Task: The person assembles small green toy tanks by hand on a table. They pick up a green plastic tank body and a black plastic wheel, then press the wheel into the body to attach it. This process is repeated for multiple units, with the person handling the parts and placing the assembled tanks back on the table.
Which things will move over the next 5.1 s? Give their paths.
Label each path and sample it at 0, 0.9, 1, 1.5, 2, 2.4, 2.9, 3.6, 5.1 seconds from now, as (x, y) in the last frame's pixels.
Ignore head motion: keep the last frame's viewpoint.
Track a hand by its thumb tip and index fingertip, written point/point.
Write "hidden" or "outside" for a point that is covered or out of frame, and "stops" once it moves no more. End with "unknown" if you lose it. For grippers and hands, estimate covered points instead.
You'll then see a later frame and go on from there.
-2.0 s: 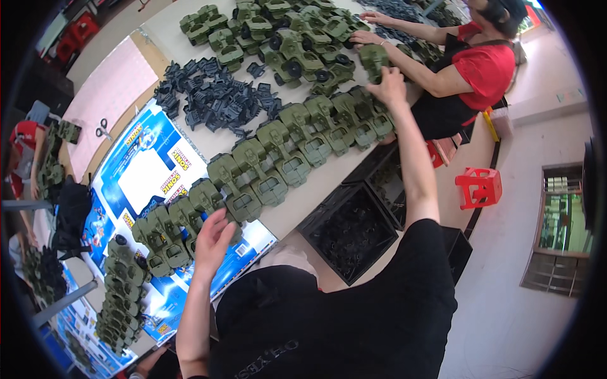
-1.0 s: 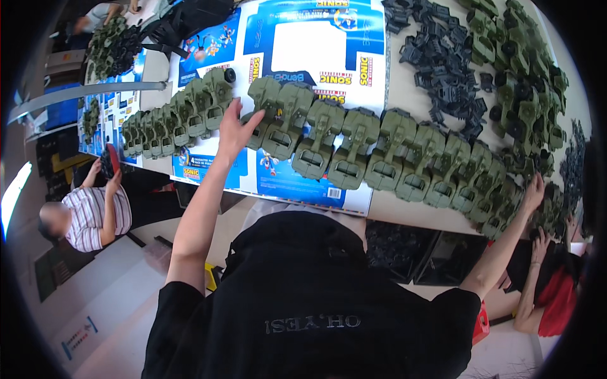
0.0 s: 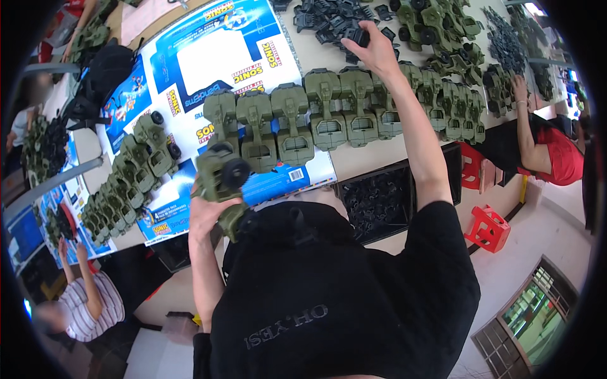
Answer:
green toy vehicle: (223, 188) (280, 206) (281, 207) (284, 213) (295, 249) (286, 262) (276, 240) (289, 266) (341, 133)
black plastic grille piece: (357, 40) (318, 160) (316, 160) (318, 177) (328, 247) (320, 262) (315, 218) (322, 264) (331, 78)
left hand: (240, 202)/(220, 171) (303, 220)/(275, 175) (303, 220)/(273, 176) (299, 229)/(278, 187) (285, 250)/(282, 217) (271, 258)/(278, 234) (282, 260)/(274, 211) (281, 266)/(282, 237) (333, 128)/(311, 99)
right hand: (344, 44)/(356, 28) (332, 152)/(298, 143) (329, 151)/(296, 144) (317, 156)/(296, 158) (324, 224)/(280, 213) (312, 246)/(280, 236) (289, 180)/(270, 201) (316, 232)/(278, 235) (321, 189)/(367, 149)

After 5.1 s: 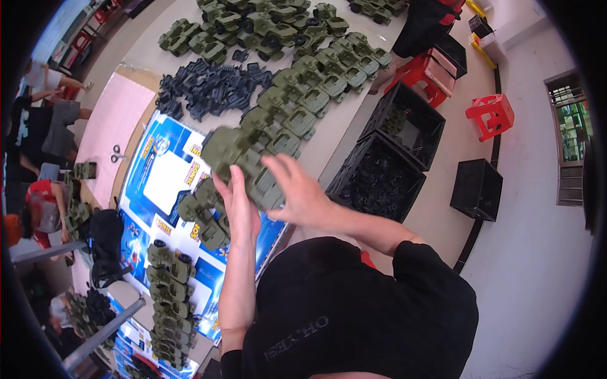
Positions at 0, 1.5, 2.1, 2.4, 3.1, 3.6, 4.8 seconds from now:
green toy vehicle: (171, 259) (187, 244) (186, 262) (225, 234) (250, 239) (252, 238) (258, 239)
black plastic grille piece: hidden hidden (198, 117) (220, 169) (239, 195) (244, 185) (255, 200)
left hand: (232, 168)/(220, 162) (194, 240)/(171, 246) (197, 252)/(171, 254) (243, 233)/(205, 216) (270, 237)/(236, 222) (269, 232)/(235, 226) (281, 240)/(242, 220)
right hand: (270, 211)/(267, 159) (243, 95)/(238, 88) (195, 121)/(198, 111) (213, 153)/(208, 160) (221, 179)/(228, 195) (225, 153)/(231, 188) (234, 186)/(227, 205)

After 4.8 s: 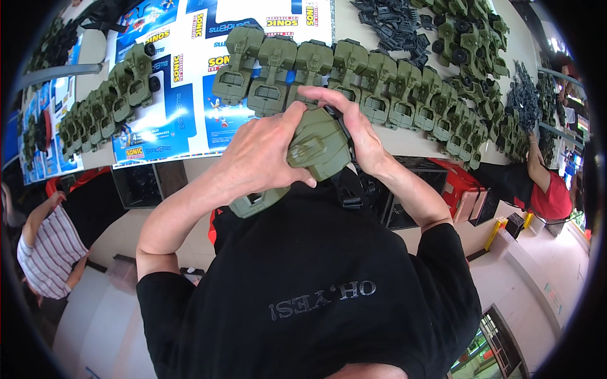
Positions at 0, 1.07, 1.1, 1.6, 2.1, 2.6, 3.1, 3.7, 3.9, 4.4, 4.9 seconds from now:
green toy vehicle: (296, 156) (303, 205) (302, 205) (319, 101) (475, 116) (480, 155) (494, 150) hidden hidden hidden hidden
green toy vehicle: (138, 75) (138, 75) (138, 75) (138, 75) (138, 75) (138, 75) (141, 68) (169, 84) (172, 83) (283, 106) (315, 131)
black plastic grille piece: (343, 131) (354, 205) (353, 206) (350, 63) (492, 94) hidden hidden hidden hidden hidden hidden
black plastic grille piece: hidden hidden hidden hidden hidden hidden hidden (391, 46) (387, 45) (363, 88) (349, 114)
left hand: (308, 179)/(300, 120) (281, 204)/(312, 170) (278, 204)/(312, 174) (333, 117)/(318, 42) (467, 148)/(465, 88) (334, 121)/(327, 105) (160, 73)/(141, 78) (184, 94)/(155, 78) (186, 91)/(163, 78) (288, 130)/(278, 76) (310, 150)/(303, 96)
right hand: (355, 103)/(308, 94) (355, 169)/(307, 161) (353, 173)/(307, 164) (382, 94)/(389, 70) (448, 140)/(479, 135) (480, 149)/(491, 145) (489, 152)/(499, 151) (396, 51)/(399, 44) (387, 47)/(391, 42) (377, 86)/(359, 68) (352, 105)/(339, 92)

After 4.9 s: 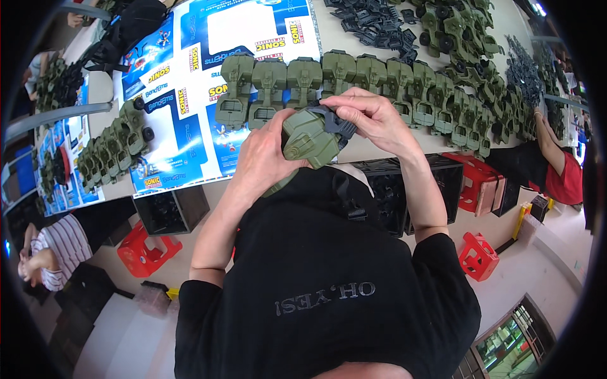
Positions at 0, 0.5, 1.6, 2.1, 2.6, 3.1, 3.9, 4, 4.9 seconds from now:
green toy vehicle: (302, 144) (282, 157) (281, 180) (300, 180) (307, 188) (303, 202) (369, 82) (380, 81) (413, 101)
black plastic grille piece: (336, 122) (344, 107) (332, 119) (359, 146) (357, 186) (341, 203) (339, 44) (344, 37) (358, 60)
left hand: (308, 163)/(293, 113) (306, 179)/(286, 125) (320, 185)/(297, 142) (321, 198)/(297, 150) (297, 190)/(308, 153) (288, 197)/(304, 166) (352, 98)/(324, 45) (364, 87)/(336, 47) (369, 93)/(357, 52)
right hand: (336, 113)/(324, 103) (352, 129)/(333, 85) (343, 132)/(325, 113) (346, 82)/(345, 128) (349, 123)/(313, 149) (332, 159)/(310, 166) (404, 94)/(418, 73) (371, 126)/(401, 92) (360, 148)/(382, 107)

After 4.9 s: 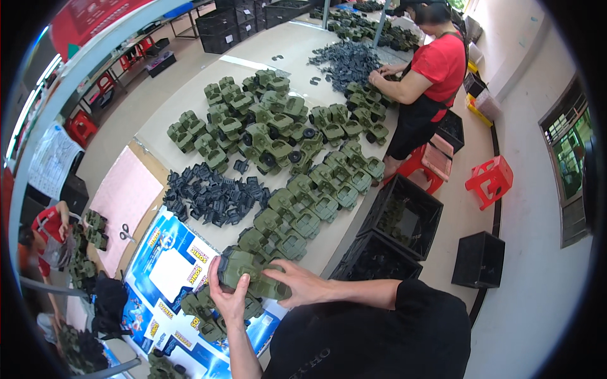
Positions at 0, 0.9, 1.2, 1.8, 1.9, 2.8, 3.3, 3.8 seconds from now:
green toy vehicle: (251, 274) (360, 107) (316, 89) hidden hidden hidden hidden hidden
green toy vehicle: (163, 368) (163, 368) (163, 368) (163, 368) (163, 368) (161, 369) (171, 363) (222, 351)
black plastic grille piece: (225, 264) (345, 92) hidden hidden hidden hidden hidden hidden
black plastic grille piece: hidden hidden hidden hidden hidden (197, 210) (221, 271) (219, 296)
left hand: (246, 277)/(220, 260) (271, 267)/(264, 260) (257, 295)/(247, 291) (246, 310)/(236, 309) (245, 308)/(234, 307) (172, 366)/(166, 372) (176, 356)/(162, 361) (244, 351)/(217, 327)
right hand: (281, 301)/(266, 270) (365, 121)/(366, 101) (329, 96)/(323, 90) (327, 98)/(326, 90) (318, 90)/(316, 84) (195, 209)/(193, 201) (220, 273)/(211, 261) (220, 284)/(209, 282)

